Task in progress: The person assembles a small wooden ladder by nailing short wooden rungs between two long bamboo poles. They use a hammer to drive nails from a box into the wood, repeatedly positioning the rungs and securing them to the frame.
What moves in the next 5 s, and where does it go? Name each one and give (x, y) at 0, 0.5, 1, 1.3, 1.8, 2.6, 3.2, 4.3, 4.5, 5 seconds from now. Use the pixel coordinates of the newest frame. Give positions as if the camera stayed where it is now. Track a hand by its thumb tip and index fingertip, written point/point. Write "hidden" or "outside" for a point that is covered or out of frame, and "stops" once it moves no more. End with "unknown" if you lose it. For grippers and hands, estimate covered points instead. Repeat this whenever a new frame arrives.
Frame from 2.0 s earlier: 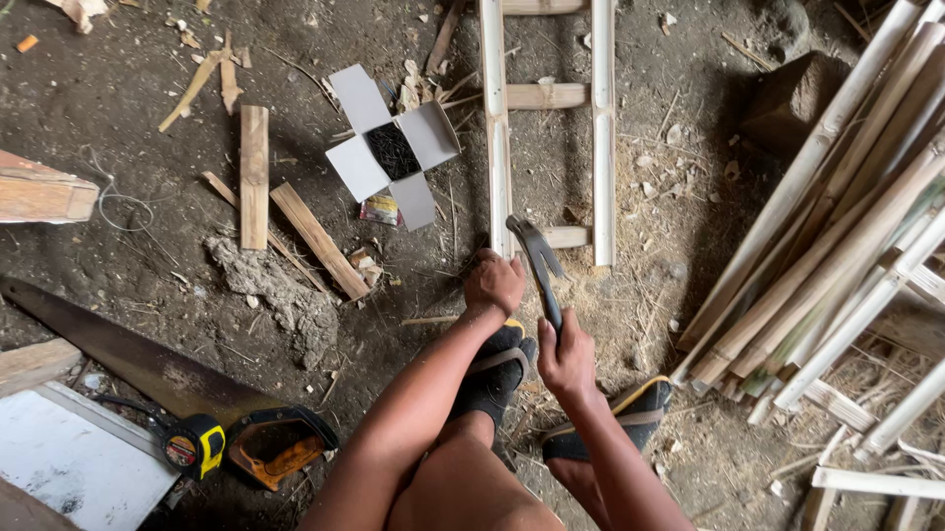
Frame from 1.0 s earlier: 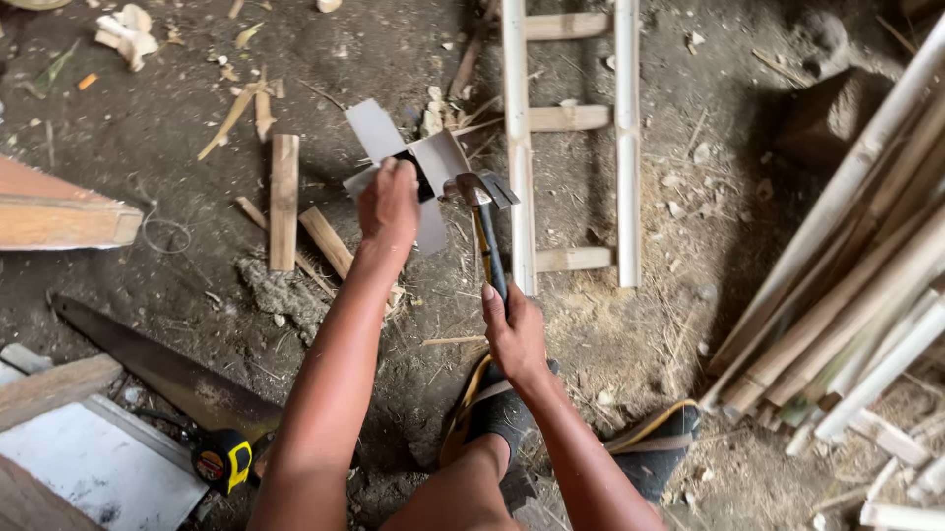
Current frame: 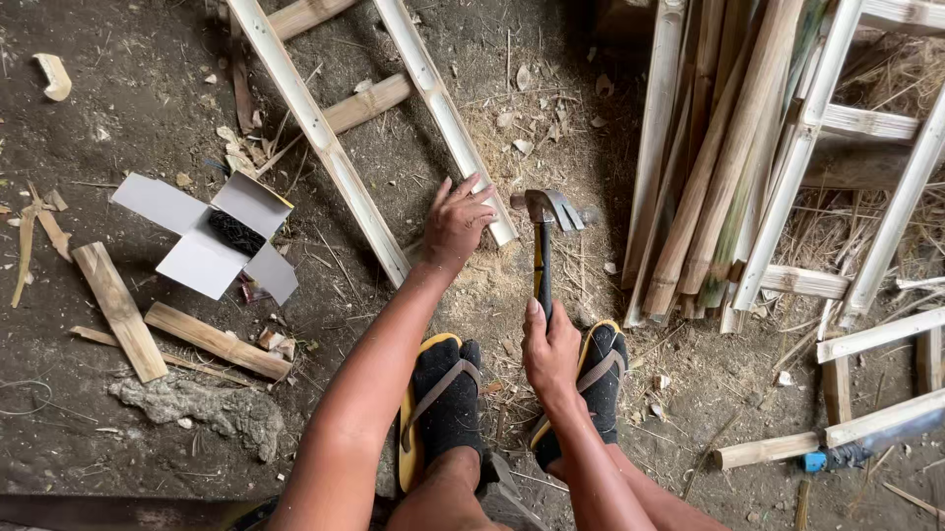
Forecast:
claw hammer with yellow and black handle: (543, 261) (565, 259) (530, 268) (567, 261) (523, 258) (547, 203) stops
small bamboo ladder with tan rungs: (362, 106) (362, 101) (362, 106) (366, 106) (363, 105) (365, 104) (426, 81) (942, 390) (933, 355) (913, 362)
left hand: (493, 214)/(492, 225) (495, 217)/(492, 224) (499, 242)/(478, 171) (501, 251)/(481, 172) (500, 252)/(482, 169) (398, 211)/(354, 181) (407, 212)/(368, 182) (871, 404)/(883, 356) (855, 378)/(865, 343) (802, 389)/(809, 367)
right hand: (534, 306)/(530, 329) (544, 308)/(538, 325) (518, 299)/(514, 312) (539, 313)/(531, 323) (519, 302)/(515, 318) (480, 216)/(497, 174) (509, 218)/(537, 199) (867, 449)/(867, 450) (886, 419)/(899, 433) (832, 409)/(836, 406)

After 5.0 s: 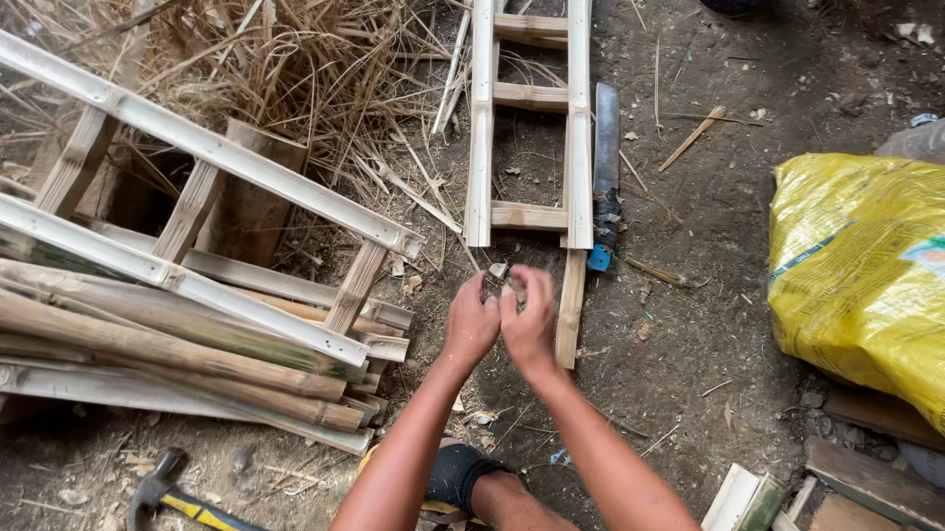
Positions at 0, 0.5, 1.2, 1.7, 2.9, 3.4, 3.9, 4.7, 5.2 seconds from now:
left hand: (490, 296)/(478, 269) outside/(250, 515) outside outside outside outside outside (718, 458)/(768, 416) outside/(787, 510)
right hand: (509, 289)/(513, 275) outside/(228, 522) outside outside outside outside outside (728, 449)/(756, 427) outside/(738, 524)

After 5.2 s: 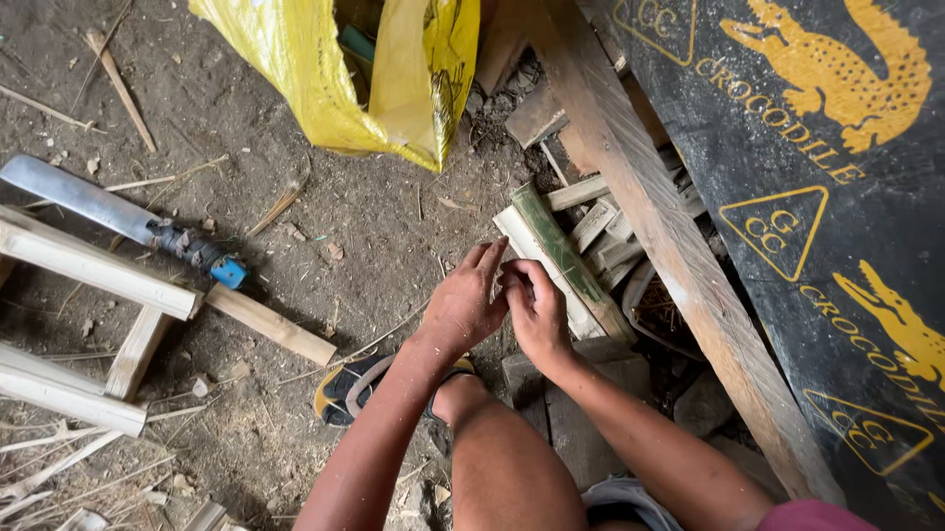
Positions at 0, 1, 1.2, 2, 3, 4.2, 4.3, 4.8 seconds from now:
left hand: (502, 296)/(500, 236) (496, 278)/(502, 244) (494, 273)/(499, 237) (475, 261)/(481, 241) (553, 324)/(559, 310) (525, 294)/(531, 278) (525, 292)/(528, 274) (549, 300)/(532, 256)
right hand: (512, 284)/(509, 270) (499, 306)/(496, 292) (501, 294)/(499, 277) (482, 288)/(491, 258) (502, 394)/(501, 380) (586, 265)/(598, 259) (601, 255)/(610, 255) (612, 249)/(609, 252)

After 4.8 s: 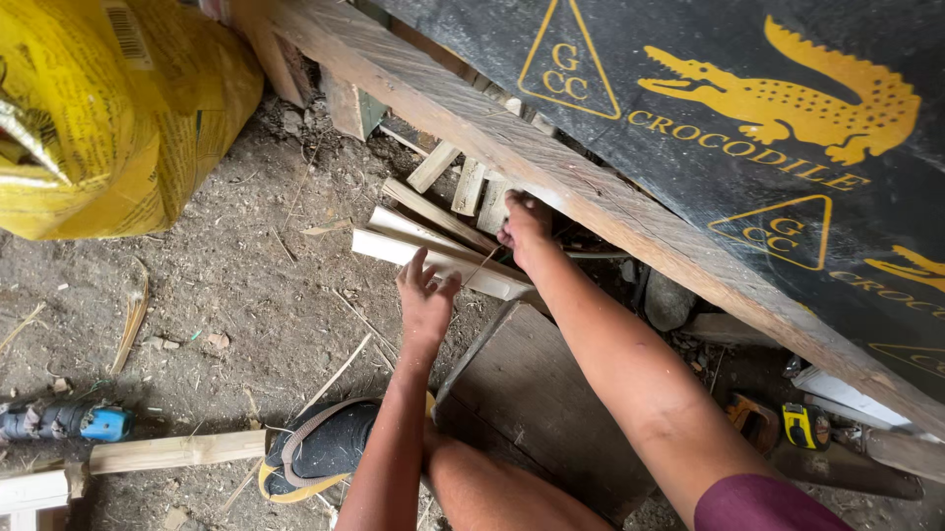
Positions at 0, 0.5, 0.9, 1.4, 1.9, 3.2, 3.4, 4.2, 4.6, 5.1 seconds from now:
left hand: (458, 275)/(423, 241) (400, 246)/(399, 226) (192, 211)/(192, 188) unknown
right hand: (506, 195)/(508, 200) (405, 257)/(399, 249) (184, 215)/(195, 228) unknown

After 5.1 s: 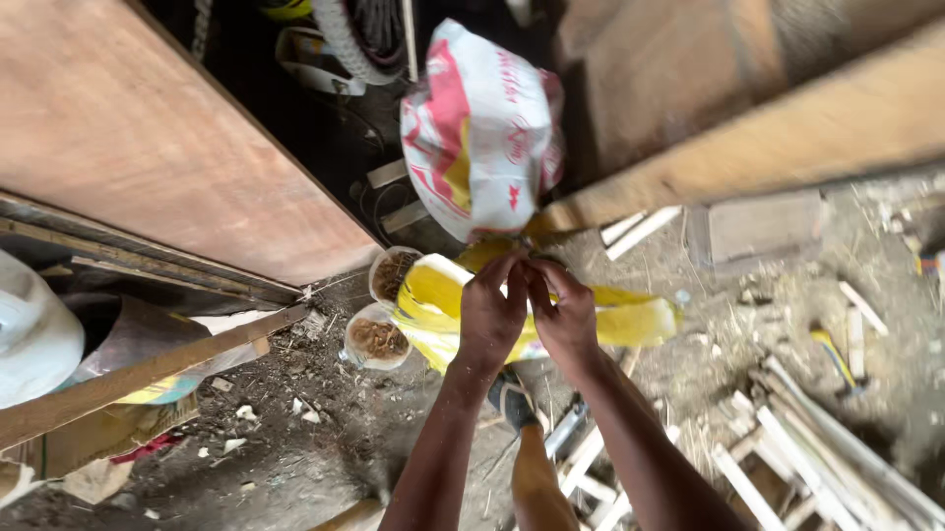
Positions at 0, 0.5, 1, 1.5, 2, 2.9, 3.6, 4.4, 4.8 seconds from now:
pale split bamboo piece: (644, 232) (644, 232) (644, 232) (644, 232) (644, 232) (644, 232) (644, 232) (707, 232) (745, 245)
long narrow bamboo strip: hidden hidden hidden hidden hidden hidden (674, 211) (699, 218) (691, 213)
left hand: (516, 262)/(521, 248) (638, 327)/(644, 312) (833, 336)/(830, 329) (852, 258)/(850, 253) (710, 216)/(705, 208) (676, 182)/(650, 180) (690, 267)/(686, 265) (649, 227)/(646, 209) (628, 222)/(627, 205)
right hand: (530, 272)/(525, 259) (644, 332)/(640, 322) (846, 353)/(841, 340) (877, 275)/(872, 264) (751, 232)/(748, 225) (703, 242)/(698, 237) (672, 246)/(677, 229) (700, 248)/(698, 235) (694, 247)/(697, 229)

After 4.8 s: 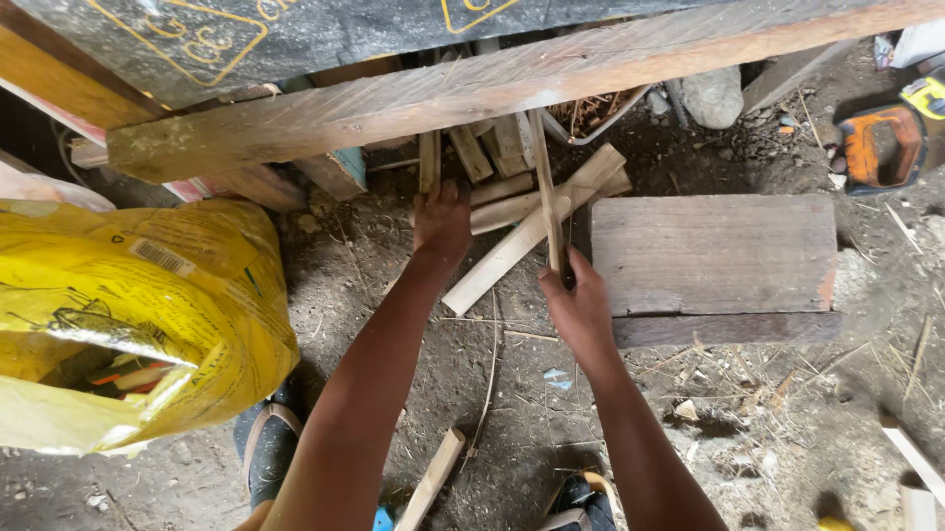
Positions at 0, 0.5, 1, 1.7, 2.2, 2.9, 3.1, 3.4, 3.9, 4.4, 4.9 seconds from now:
short tan bamboo rung piece: (480, 195) (462, 203) (589, 184) outside outside outside outside outside outside outside outside
left hand: (462, 220)/(463, 191) (460, 229)/(430, 221) (568, 225)/(551, 214) outside outside outside outside outside outside outside outside
right hand: (543, 273)/(565, 246) (517, 257)/(551, 229) (582, 230)/(566, 220) outside outside outside outside outside outside outside outside

